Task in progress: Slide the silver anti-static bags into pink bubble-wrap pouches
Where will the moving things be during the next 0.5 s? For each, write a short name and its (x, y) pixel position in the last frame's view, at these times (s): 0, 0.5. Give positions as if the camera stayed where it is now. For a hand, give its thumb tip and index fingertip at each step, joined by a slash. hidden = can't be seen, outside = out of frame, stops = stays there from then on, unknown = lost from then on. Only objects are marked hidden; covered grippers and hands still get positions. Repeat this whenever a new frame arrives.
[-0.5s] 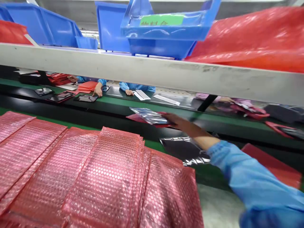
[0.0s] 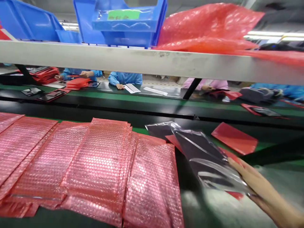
pink bubble-wrap pouch: (224, 158) (235, 192)
silver anti-static bag: (207, 161) (206, 181)
right hand: (225, 157)/(220, 157) (271, 213)/(262, 207)

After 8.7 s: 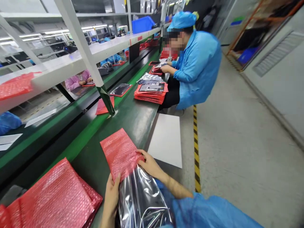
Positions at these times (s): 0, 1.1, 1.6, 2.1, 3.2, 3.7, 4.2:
pink bubble-wrap pouch: (121, 153) (128, 161) (125, 189) hidden outside outside outside
silver anti-static bag: (142, 199) (141, 190) hidden hidden hidden hidden hidden
right hand: (138, 161)/(137, 151) (153, 180)/(155, 183) unknown

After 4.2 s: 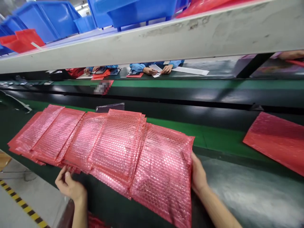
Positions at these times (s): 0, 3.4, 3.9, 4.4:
pink bubble-wrap pouch: (162, 172) (181, 185) stops
pink bubble-wrap pouch: (278, 141) (209, 120) (201, 141) (193, 172)
silver anti-static bag: (110, 108) outside outside outside
left hand: (66, 174)/(64, 173) (215, 161)/(227, 153) (246, 200)/(240, 196) (223, 195)/(220, 179)
right hand: (192, 149)/(183, 142) outside unknown

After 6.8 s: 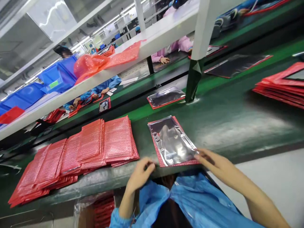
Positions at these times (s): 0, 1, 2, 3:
silver anti-static bag: (171, 141) (161, 133) (164, 132) (167, 133)
left hand: (153, 165)/(156, 164) (151, 135)/(151, 131) (155, 138)/(153, 131) (152, 137)/(151, 131)
right hand: (195, 157)/(194, 155) (173, 128)/(174, 132) (177, 128)/(180, 130) (176, 134)/(179, 127)

